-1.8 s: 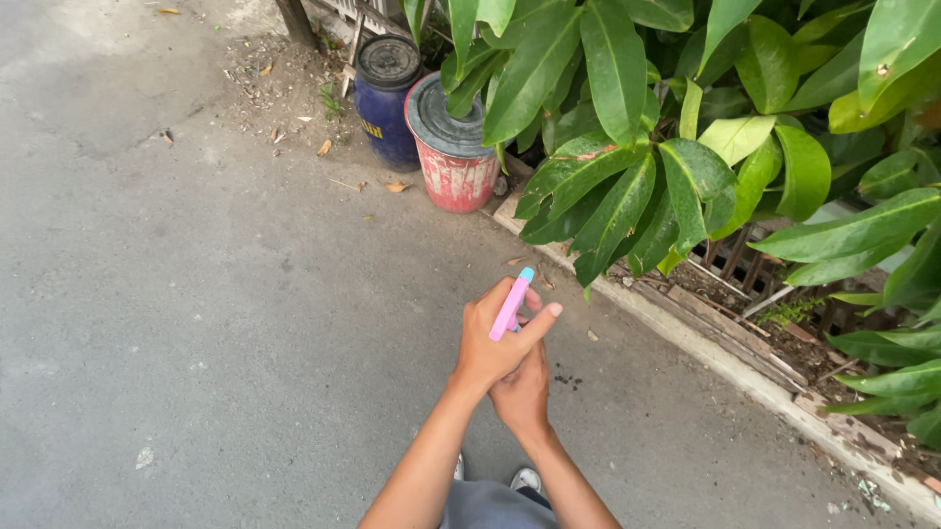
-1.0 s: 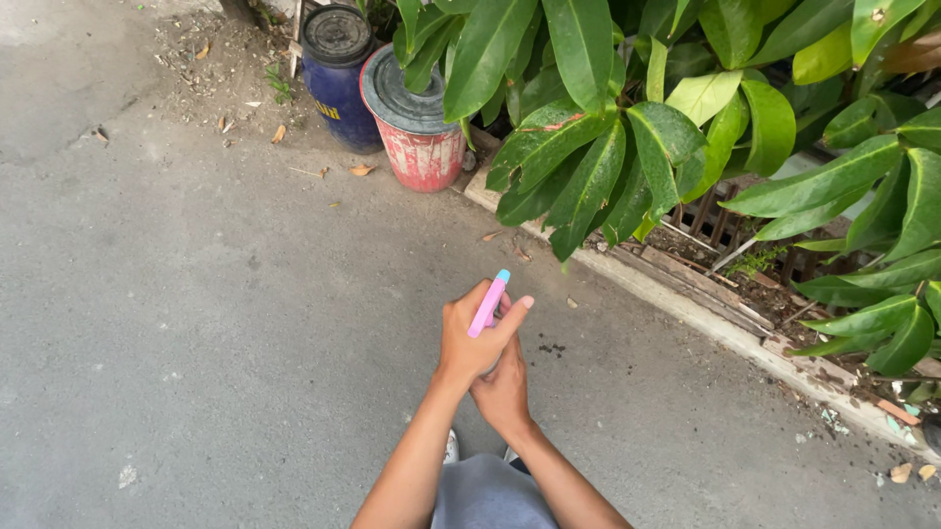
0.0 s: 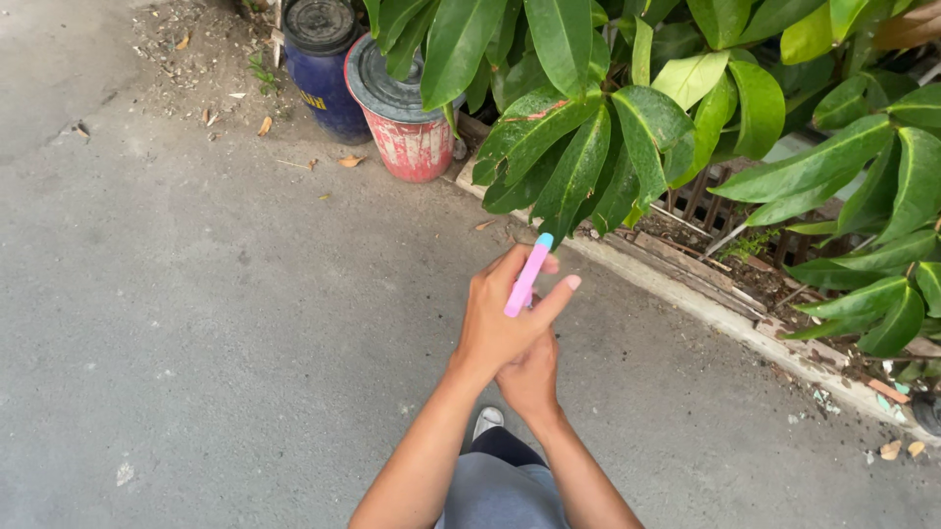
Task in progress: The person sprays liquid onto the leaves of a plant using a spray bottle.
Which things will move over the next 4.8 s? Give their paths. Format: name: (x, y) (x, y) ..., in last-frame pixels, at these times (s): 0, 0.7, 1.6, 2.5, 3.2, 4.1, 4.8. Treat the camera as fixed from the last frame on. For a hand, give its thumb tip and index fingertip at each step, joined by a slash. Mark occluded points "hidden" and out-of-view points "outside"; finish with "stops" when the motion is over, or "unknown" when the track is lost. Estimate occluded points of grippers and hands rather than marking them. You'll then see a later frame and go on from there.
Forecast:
white spray bottle with pink and blue trigger head: (525, 297) (501, 271) (430, 297) (332, 262) (298, 174) (253, 92) (225, 74)
left hand: (568, 284)/(544, 273) (541, 215)/(514, 240) (458, 264)/(440, 282) (342, 233)/(330, 248) (301, 137)/(288, 149) (249, 50)/(244, 63) (217, 37)/(212, 42)
right hand: (485, 339)/(511, 293) (477, 313)/(512, 247) (421, 346)/(436, 277) (323, 305)/(335, 258) (301, 218)/(303, 185) (245, 129)/(265, 109) (214, 107)/(248, 94)

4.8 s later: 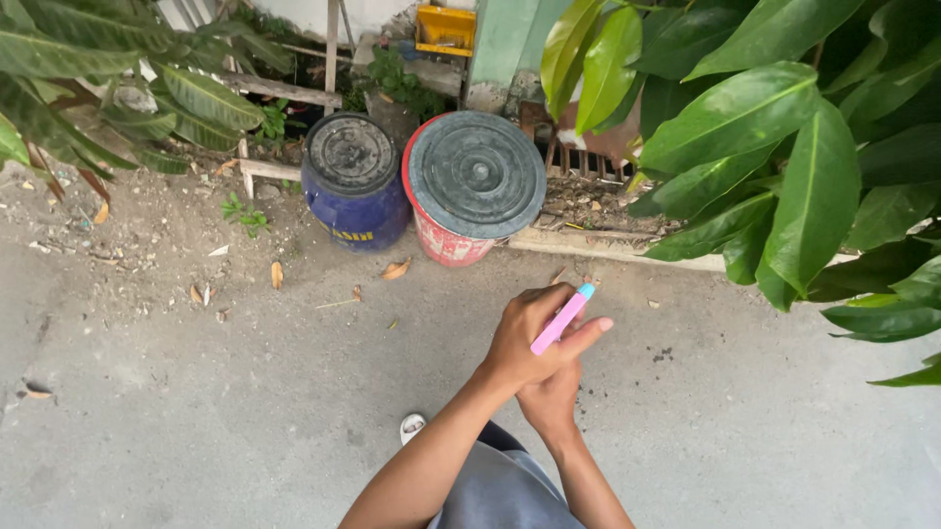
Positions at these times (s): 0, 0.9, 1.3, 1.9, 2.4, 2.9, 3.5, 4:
white spray bottle with pink and blue trigger head: (556, 334) (559, 338) (560, 347) (556, 365) (562, 388) (576, 396) (584, 397) (542, 378)
left hand: (606, 326)/(572, 322) (607, 347)/(581, 324) (576, 404)/(571, 290) (546, 411)/(546, 329) (537, 433)/(548, 360) (553, 436)/(561, 370) (552, 427)/(559, 372) (501, 400)/(524, 351)
right hand: (508, 355)/(533, 321) (510, 358)/(541, 326) (512, 364)/(565, 320) (560, 349)/(589, 314) (604, 339)/(578, 353) (620, 358)/(599, 358) (639, 358)/(615, 357) (605, 347)/(578, 351)

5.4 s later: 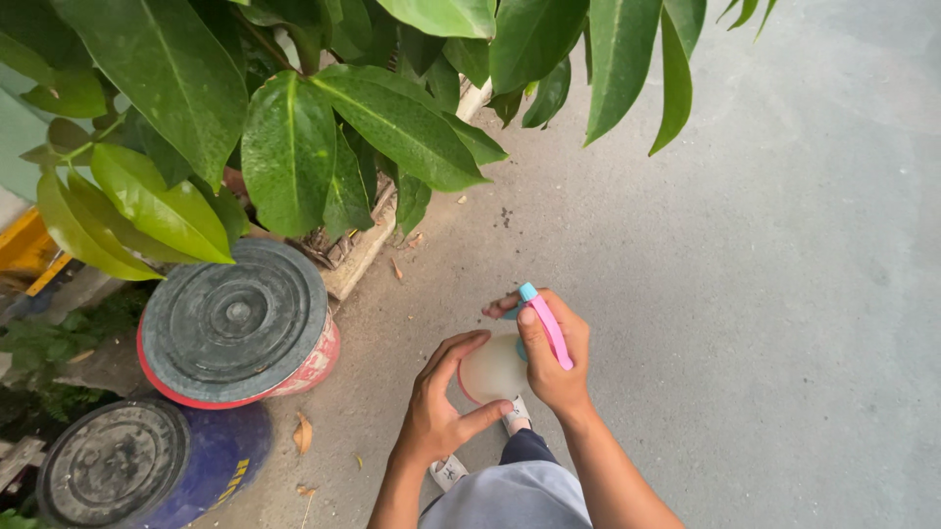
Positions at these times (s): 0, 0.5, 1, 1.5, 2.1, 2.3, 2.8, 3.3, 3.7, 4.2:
white spray bottle with pink and blue trigger head: (510, 357) (528, 348) (535, 336) (519, 334) (475, 360) (474, 363) (550, 348) (649, 366) (723, 403) (744, 408)
left hand: (510, 406)/(483, 336) (527, 393)/(505, 320) (524, 388)/(504, 322) (510, 378)/(492, 321) (492, 399)/(455, 338) (496, 404)/(462, 341) (525, 415)/(501, 340) (608, 424)/(588, 347) (678, 455)/(643, 372) (722, 466)/(685, 372)
right hand: (526, 313)/(508, 314) (550, 290)/(537, 308) (572, 286)/(552, 286) (541, 271)/(528, 293) (459, 316)/(460, 329) (467, 318)/(463, 327) (599, 291)/(571, 304) (711, 336)/(675, 330) (796, 382)/(749, 372) (792, 367)/(754, 374)

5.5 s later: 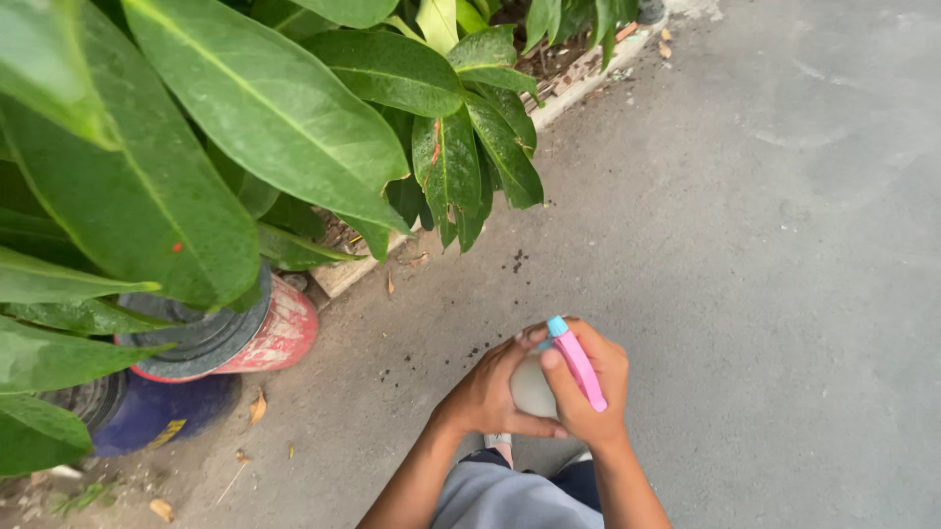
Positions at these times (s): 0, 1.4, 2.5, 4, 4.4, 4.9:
white spray bottle with pink and blue trigger head: (548, 378) (754, 205) (751, 98) outside (791, 1) (759, 46)
left hand: (563, 436)/(552, 326) (773, 233)/(727, 180) (766, 125)/(728, 101) (789, 32)/outside (780, 37)/(748, 11) (761, 74)/(720, 54)
right hand: (545, 353)/(540, 345) (748, 169)/(736, 180) (745, 61)/(741, 73) outside outside (761, 6)/(752, 19)

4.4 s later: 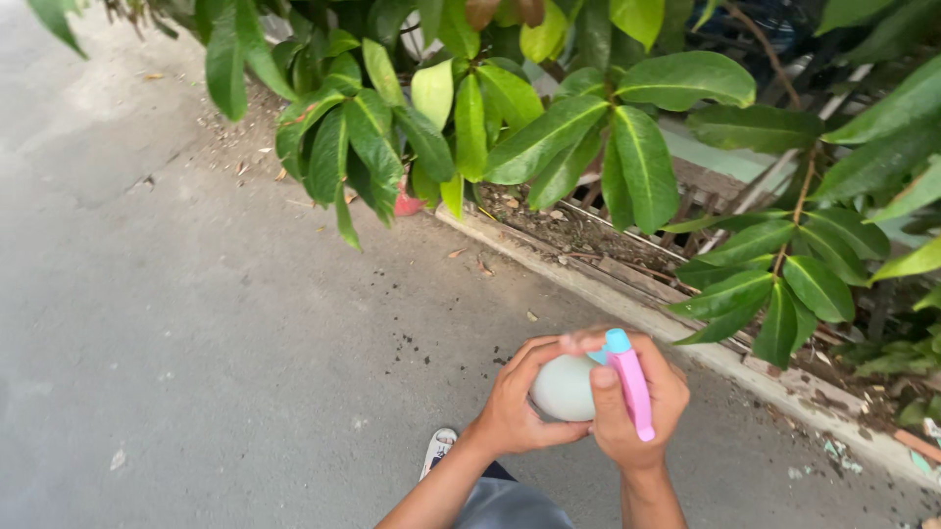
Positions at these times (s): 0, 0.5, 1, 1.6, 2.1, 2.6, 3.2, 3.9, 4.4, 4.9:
white spray bottle with pink and blue trigger head: (582, 386) (547, 387) (605, 436) (643, 461) (710, 490) (801, 501) (929, 488) outside outside outside
left hand: (588, 427)/(572, 346) (553, 431)/(544, 354) (601, 487)/(617, 404) (632, 507)/(658, 409) outside/(730, 416) outside/(815, 428) outside/(926, 423) outside outside outside
right hand: (600, 363)/(592, 349) (552, 341)/(548, 346) (629, 385)/(621, 393) (680, 421)/(667, 424) (747, 445)/(733, 458) (834, 471)/(823, 461) outside outside outside outside

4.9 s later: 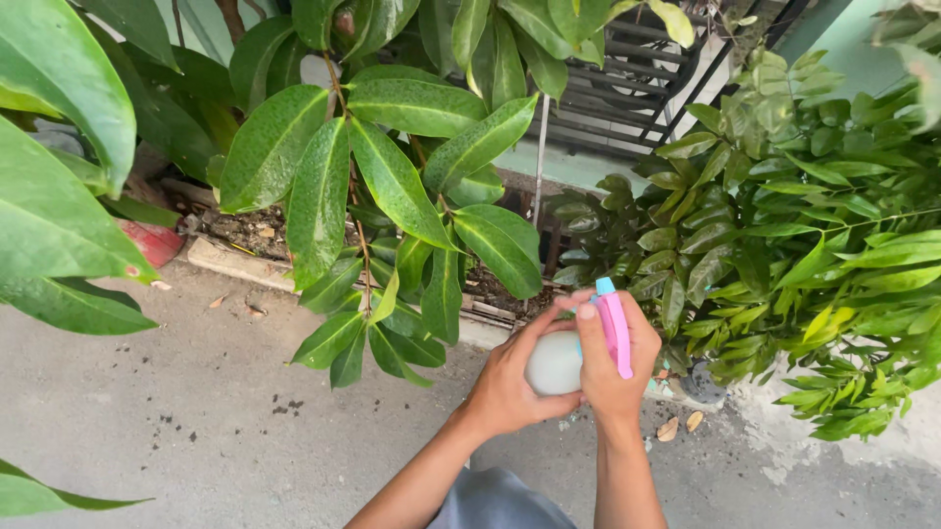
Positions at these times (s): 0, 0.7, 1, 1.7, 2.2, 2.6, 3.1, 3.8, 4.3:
white spray bottle with pink and blue trigger head: (572, 357) (526, 330) (498, 341) (471, 328) (470, 328) (471, 322) (483, 239) (501, 215) (514, 226)
left hand: (579, 403)/(557, 299) (540, 365)/(517, 284) (537, 311)/(510, 260) (469, 275)/(464, 280) (466, 288)/(470, 287) (471, 284)/(469, 282) (514, 202)/(492, 172) outside (457, 18)/outside
right hand: (587, 308)/(580, 307) (501, 387)/(535, 308) (470, 385)/(516, 328) (457, 363)/(499, 305) (451, 355)/(498, 300) (451, 360)/(491, 301) (457, 265)/(478, 213) (490, 194)/(495, 185) (508, 201)/(522, 167)

